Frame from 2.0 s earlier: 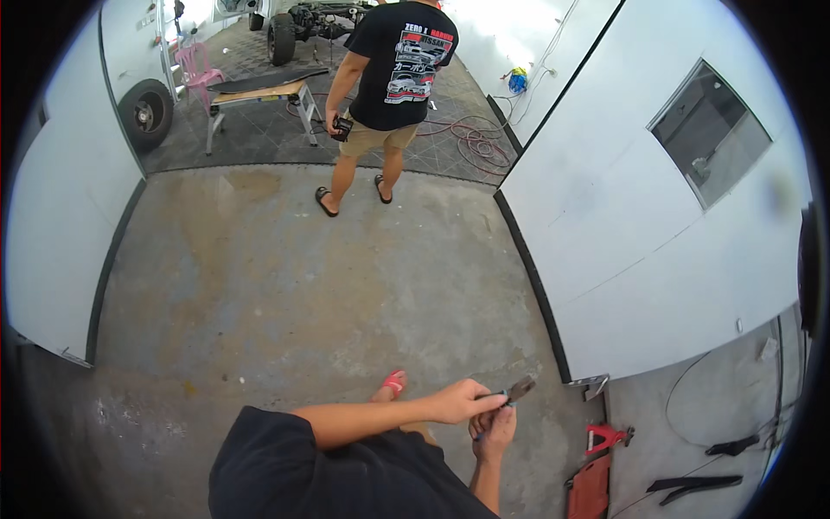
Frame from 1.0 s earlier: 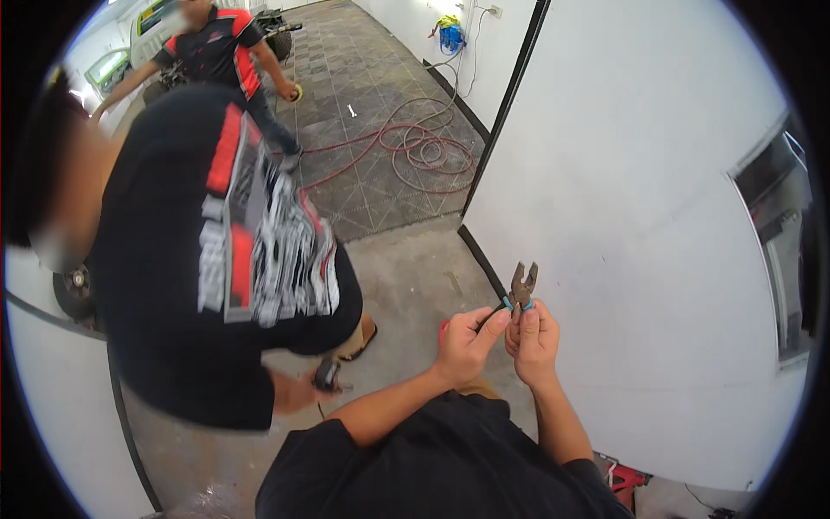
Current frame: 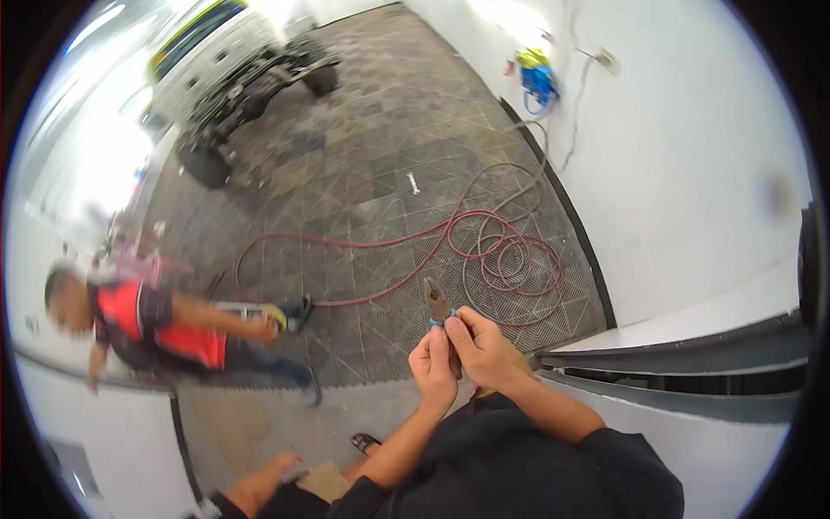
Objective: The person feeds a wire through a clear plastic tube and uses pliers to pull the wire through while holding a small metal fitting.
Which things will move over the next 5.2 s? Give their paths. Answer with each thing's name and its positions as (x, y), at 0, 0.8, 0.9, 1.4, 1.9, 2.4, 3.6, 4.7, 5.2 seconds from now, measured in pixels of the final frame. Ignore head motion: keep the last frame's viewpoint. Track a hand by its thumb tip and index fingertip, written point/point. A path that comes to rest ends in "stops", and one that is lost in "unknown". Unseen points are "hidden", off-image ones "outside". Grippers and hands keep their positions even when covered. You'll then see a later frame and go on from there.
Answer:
blue-handled pliers: (441, 315) (384, 112) (387, 106) (456, 76) (474, 97) (471, 146) (487, 171) stops
left hand: (432, 331)/(448, 355) (374, 89)/(379, 98) (380, 81)/(383, 90) (454, 54)/(448, 58) (481, 62)/(481, 65) (510, 123)/(511, 127) (510, 139)/(514, 141) (506, 130)/(512, 135) (505, 125)/(513, 129)
right hand: (446, 323)/(447, 335) (388, 83)/(388, 94) (393, 75)/(392, 86) (460, 50)/(458, 57) (473, 74)/(477, 77) (473, 126)/(475, 128) (504, 130)/(503, 134) (500, 124)/(510, 129) (502, 123)/(503, 126)

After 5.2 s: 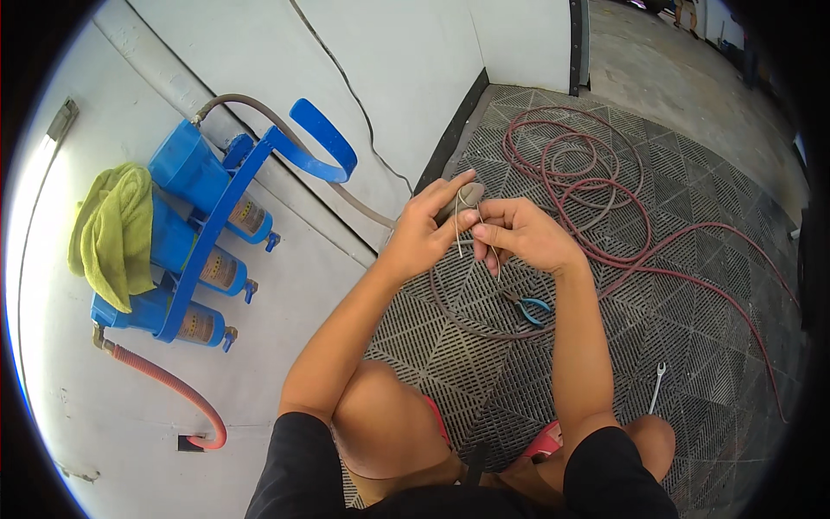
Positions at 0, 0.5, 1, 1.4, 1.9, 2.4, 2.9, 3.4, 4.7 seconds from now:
gray air hose: (464, 197) (451, 207) (436, 250) (390, 230) (381, 197) (336, 247) (424, 240) (474, 241) (414, 193)
thin metal wire: (458, 227) (420, 238) (421, 232) (425, 219) (492, 206) (456, 302) (465, 311) (476, 264) (449, 241)
left hand: (474, 212)/(471, 175) (443, 215)/(435, 193) (422, 240)/(445, 245) (451, 215)/(480, 228) (468, 175)/(479, 165) (439, 227)/(465, 226) (423, 224)/(452, 219) (457, 229)/(479, 234) (400, 164)/(424, 180)
right hand: (474, 227)/(471, 237) (461, 217)/(455, 215) (459, 172)/(454, 165) (424, 174)/(415, 165) (518, 258)/(518, 247) (457, 240)/(442, 251) (436, 245)/(427, 274) (459, 256)/(462, 290) (480, 231)/(463, 240)

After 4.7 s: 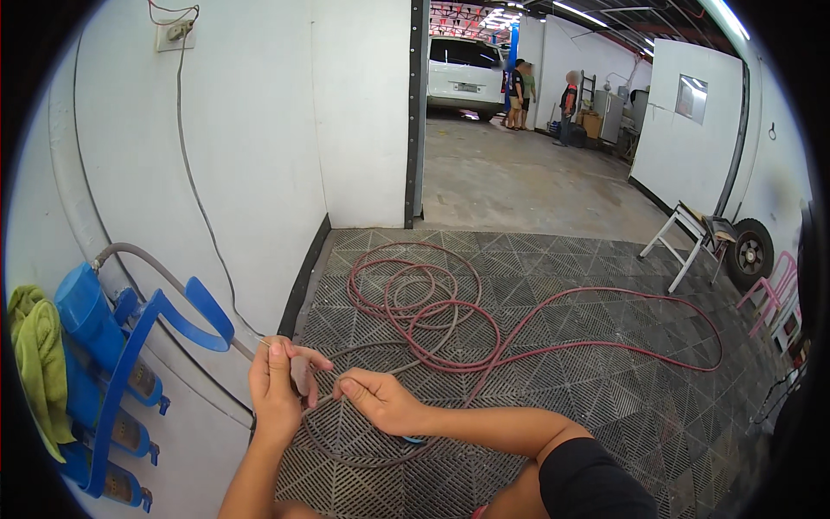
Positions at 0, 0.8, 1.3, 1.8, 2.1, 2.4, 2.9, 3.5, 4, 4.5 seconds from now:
gray air hose: (300, 374) (321, 376) (334, 364) (327, 358) (315, 361) (317, 355) (346, 374) (339, 367) (317, 356) (302, 353)
thin metal wire: (322, 397) (283, 343) (289, 333) (288, 327) (290, 327) (284, 324) (306, 327) (314, 327) (279, 321) (292, 358)
left hand: (272, 340)/(292, 350) (290, 342)/(302, 338) (304, 336)/(310, 334) (306, 332)/(332, 343) (296, 329)/(325, 350) (295, 328)/(314, 333) (329, 341)/(324, 338) (322, 337)/(337, 356) (278, 328)/(303, 344) (256, 331)/(283, 339)
right hand: (344, 384)/(331, 393) (341, 366)/(322, 370) (348, 364)/(333, 370) (348, 357)/(335, 365) (346, 363)/(333, 370) (351, 356)/(333, 369) (352, 353)/(329, 348) (351, 376)/(339, 387) (344, 396)/(337, 413) (351, 403)/(337, 422)

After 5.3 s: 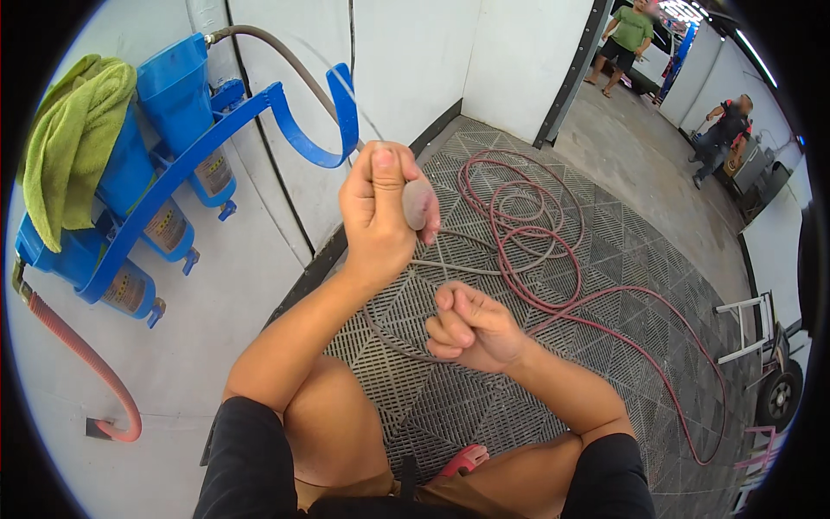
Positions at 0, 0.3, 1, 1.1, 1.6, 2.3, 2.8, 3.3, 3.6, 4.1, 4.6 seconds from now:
gray air hose: (418, 202) (396, 201) (468, 234) (470, 233) (485, 234) (495, 225) (488, 221) (494, 206) stops
thin metal wire: (415, 195) (425, 243) (450, 172) (438, 168) (452, 168) (463, 164) (464, 152) (483, 167) (477, 176) (476, 186) (479, 183)
left hand: (376, 148)/(410, 168) (363, 144)/(396, 168) (458, 183)/(465, 214) (455, 178)/(466, 205) (468, 180)/(471, 201) (471, 173)/(481, 199) (474, 176)/(472, 178) (496, 234)/(500, 183) (495, 230)/(486, 197) (483, 215)/(474, 199) (485, 216)/(482, 204)
right hand: (461, 287)/(444, 304) (448, 300)/(428, 318) (469, 264)/(454, 246) (475, 255)/(469, 235) (465, 248)/(453, 233) (485, 238)/(473, 219) (483, 239)/(467, 229) (504, 231)/(491, 209) (505, 232)/(487, 217) (495, 234)/(477, 228) (497, 234)/(477, 221)

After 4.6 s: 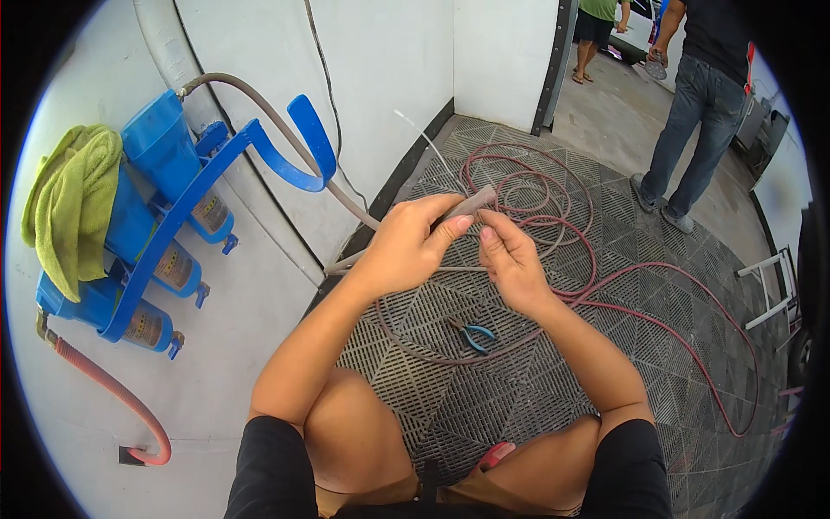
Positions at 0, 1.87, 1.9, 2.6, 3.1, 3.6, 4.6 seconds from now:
gray air hose: (473, 202) (471, 215) (472, 214) (469, 228) (484, 236) (490, 239) (478, 250)
thin metal wire: (459, 184) (465, 196) (466, 196) (446, 182) (444, 184) (451, 186) (499, 176)
left hand: (467, 217)/(465, 205) (464, 193)/(469, 205) (462, 191)/(468, 206) (459, 187)/(454, 192) (467, 190)/(460, 185) (472, 196)/(463, 187) (465, 211)/(474, 185)
right hand: (485, 232)/(465, 222) (474, 226)/(456, 217) (473, 227)/(455, 218) (468, 227)/(471, 222) (479, 211)/(463, 223) (475, 210)/(465, 228) (525, 161)/(513, 165)

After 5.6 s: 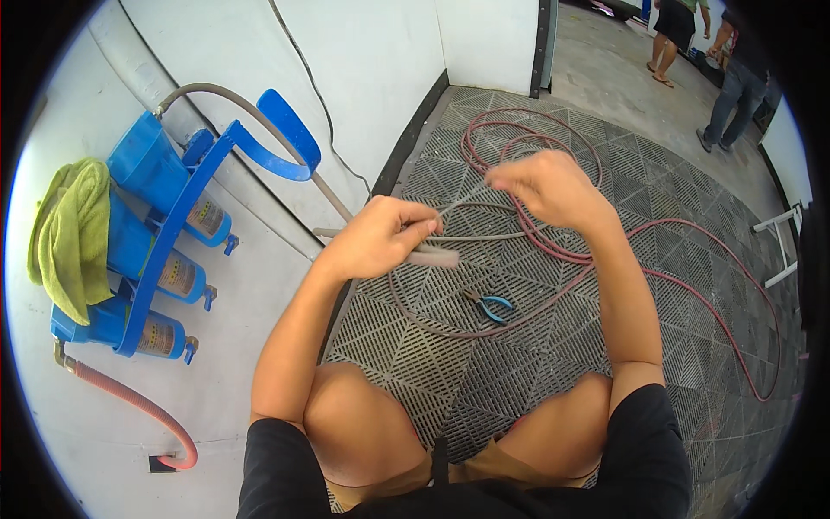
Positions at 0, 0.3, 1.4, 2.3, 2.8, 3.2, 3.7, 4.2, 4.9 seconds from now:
gray air hose: (434, 257) (445, 263) (459, 267) (435, 256) (433, 265) (442, 257) (452, 238) (447, 244) (446, 216)
thin metal wire: (467, 196) (473, 197) (446, 181) (442, 164) (457, 204) (441, 207) (435, 186) (433, 166) (448, 192)
left hand: (436, 225)/(438, 231) (441, 234)/(441, 241) (466, 236)/(470, 249) (435, 218)/(438, 237) (435, 227)/(443, 227) (435, 225)/(436, 227) (435, 197)/(442, 195) (436, 196)/(445, 187) (441, 188)/(449, 201)
right hand: (498, 182)/(491, 175) (497, 184)/(490, 185) (453, 127)/(435, 142) (468, 130)/(453, 147) (492, 203)/(483, 192) (470, 221)/(459, 209) (454, 206)/(448, 183) (450, 151)/(443, 146) (542, 108)/(506, 147)

